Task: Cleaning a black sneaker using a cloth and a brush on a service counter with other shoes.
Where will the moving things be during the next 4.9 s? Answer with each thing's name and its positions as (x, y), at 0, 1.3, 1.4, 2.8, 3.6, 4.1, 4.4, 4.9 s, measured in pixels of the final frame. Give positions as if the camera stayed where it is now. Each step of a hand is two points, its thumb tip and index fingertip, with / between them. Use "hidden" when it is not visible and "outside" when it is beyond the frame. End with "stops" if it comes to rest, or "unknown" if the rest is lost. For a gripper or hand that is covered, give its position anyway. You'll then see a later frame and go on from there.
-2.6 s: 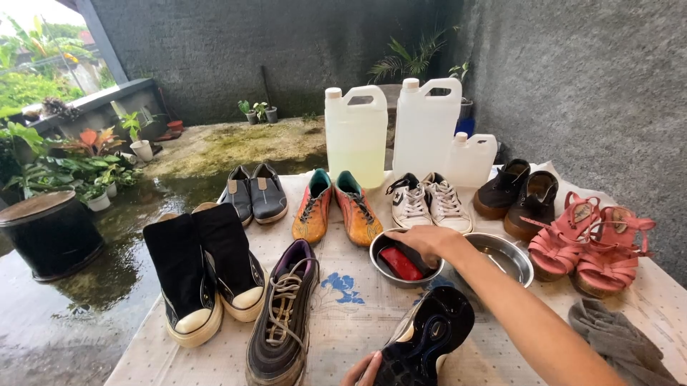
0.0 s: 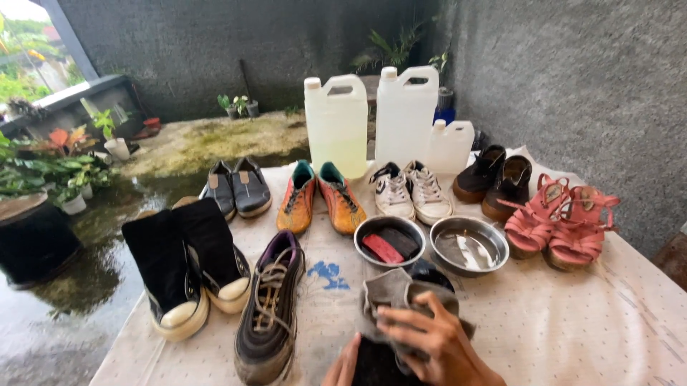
black sneaker with blue-lined sole: (395, 348) (394, 352) (392, 352) (397, 343) (385, 359) (395, 346) (389, 358) (397, 346)
gray cleaning cloth: (408, 303) (408, 309) (410, 309) (426, 308) (414, 331) (447, 318) (425, 320) (445, 305)
left hand: (371, 379)/(363, 341) (370, 372)/(361, 332) (371, 368)/(360, 334) (369, 359)/(364, 335) (346, 362)/(351, 329) (383, 380)/(354, 330) (356, 357)/(355, 329) (384, 383)/(356, 332)
right hand: (397, 344)/(378, 327) (389, 341)/(381, 326) (399, 341)/(372, 314) (402, 303)/(398, 293) (409, 353)/(391, 334) (435, 328)/(426, 301) (410, 334)/(385, 317) (437, 296)/(418, 278)

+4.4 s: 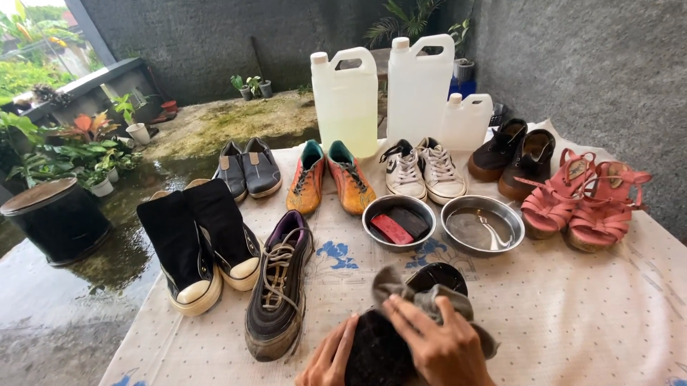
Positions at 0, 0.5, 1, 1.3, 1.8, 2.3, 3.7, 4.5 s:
black sneaker with blue-lined sole: (391, 343) (400, 330) (394, 338) (394, 336) (386, 341) (394, 333) stops
gray cleaning cloth: (429, 306) (450, 291) (429, 304) (438, 307) (430, 308) (448, 304) (423, 297) (442, 308)
left hand: (357, 341)/(357, 313) (387, 366)/(359, 316) (375, 357)/(360, 315) (376, 354)/(358, 315) (355, 346)/(357, 319) (373, 355)/(357, 316) (375, 356)/(357, 312) (355, 359)/(351, 316)
right hand: (415, 319)/(388, 302) (443, 281)/(423, 263) (411, 329)/(384, 304) (422, 323)/(394, 293) (412, 338)/(384, 308) (445, 314)/(406, 288) (411, 306)/(403, 288) (451, 292)/(442, 275)

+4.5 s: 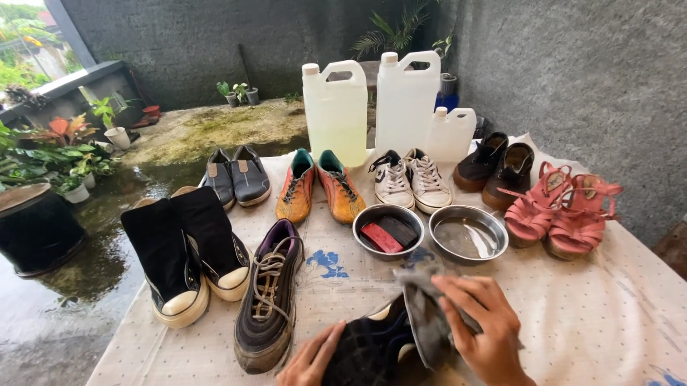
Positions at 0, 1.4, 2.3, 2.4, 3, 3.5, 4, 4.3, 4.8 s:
black sneaker with blue-lined sole: (384, 338) (379, 346) (370, 348) (370, 350) (368, 345) (371, 344) (375, 343) stops
gray cleaning cloth: (435, 313) (433, 314) (430, 324) (431, 329) (416, 321) (457, 340) (450, 318) (455, 336) (481, 350)
left hand: (349, 365)/(345, 322) (378, 373)/(354, 318) (391, 380)/(352, 317) (391, 381)/(353, 319) (383, 377)/(352, 319) stops
right hand: (443, 298)/(434, 281) (455, 328)/(437, 302) (393, 350)/(394, 308) (405, 342)/(397, 315) (394, 333)/(380, 309) (438, 343)/(423, 321) (431, 319)/(417, 306) (444, 340)/(426, 327) (473, 343)/(456, 326)

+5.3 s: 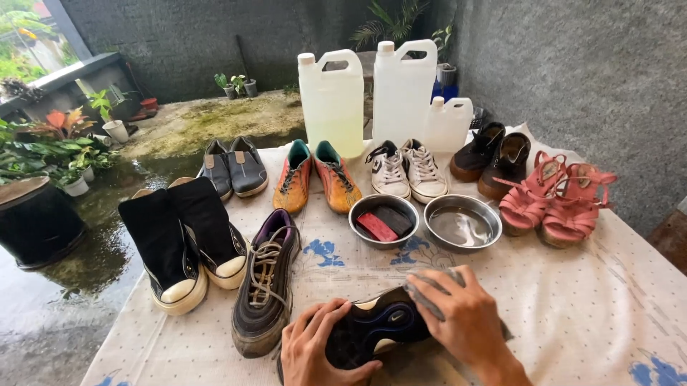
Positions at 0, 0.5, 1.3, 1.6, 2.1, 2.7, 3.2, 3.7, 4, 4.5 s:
black sneaker with blue-lined sole: (369, 327) (369, 328) (365, 322) (368, 322) (368, 318) (367, 321) (368, 324) (366, 327) (360, 333) (357, 335)
gray cleaning cloth: (442, 298) (456, 338) (403, 342) (409, 348) (411, 339) (427, 328) (425, 328) (416, 310) (395, 316) (386, 316)
left hand: (380, 359)/(350, 304) (381, 358)/(351, 302) (365, 355)/(352, 300) (369, 358)/(349, 299) (375, 360)/(347, 297) (377, 360)/(347, 298) (376, 358)/(348, 299) (375, 362)/(349, 299) (378, 356)/(348, 303) (378, 364)/(348, 305)
right hand: (412, 298)/(409, 277) (447, 314)/(449, 303) (370, 342)/(365, 332) (379, 367)/(371, 355) (386, 334)/(380, 324) (409, 319)/(419, 297) (422, 333)/(399, 305) (397, 304)/(401, 280) (378, 315)/(374, 292) (369, 315)/(363, 296)

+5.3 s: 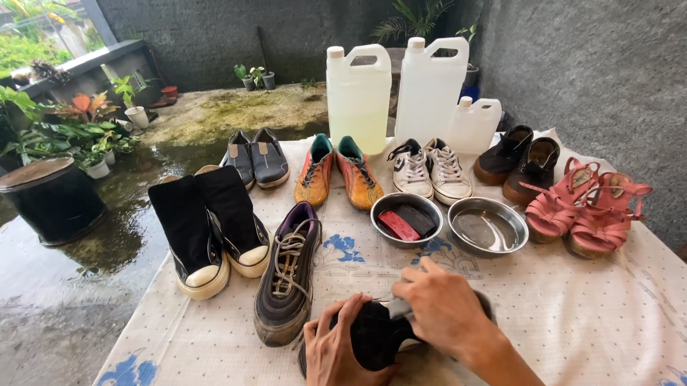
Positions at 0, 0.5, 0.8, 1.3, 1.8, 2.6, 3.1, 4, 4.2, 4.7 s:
black sneaker with blue-lined sole: (386, 330) (388, 332) (383, 332) (388, 330) (393, 325) (393, 323) (394, 324) (394, 320) (397, 320) (411, 335)
gray cleaning cloth: (416, 311) (423, 321) (416, 320) (444, 320) (459, 307) (477, 316) (501, 325) (566, 334) (595, 345) (595, 345)
left hand: (397, 369)/(365, 297) (401, 366)/(360, 289) (396, 365)/(359, 289) (395, 365)/(357, 288) (400, 367)/(358, 285) (401, 366)/(356, 283) (402, 366)/(361, 283) (403, 364)/(358, 281) (402, 362)/(359, 281) (419, 374)/(390, 278)
right hand: (412, 304)/(404, 303) (417, 322)/(404, 314) (402, 326)/(394, 310) (427, 312)/(414, 316) (445, 319)/(433, 293) (446, 314)/(445, 281) (483, 313)/(478, 293) (577, 311)/(583, 293) (525, 338)/(566, 302) (444, 364)/(448, 303)

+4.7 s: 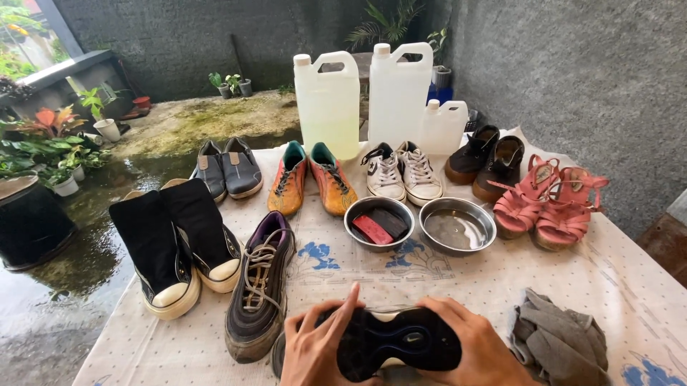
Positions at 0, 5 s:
black sneaker with blue-lined sole: (378, 341) (372, 291)
left hand: (387, 380)/(354, 285) (338, 266)/(377, 275)

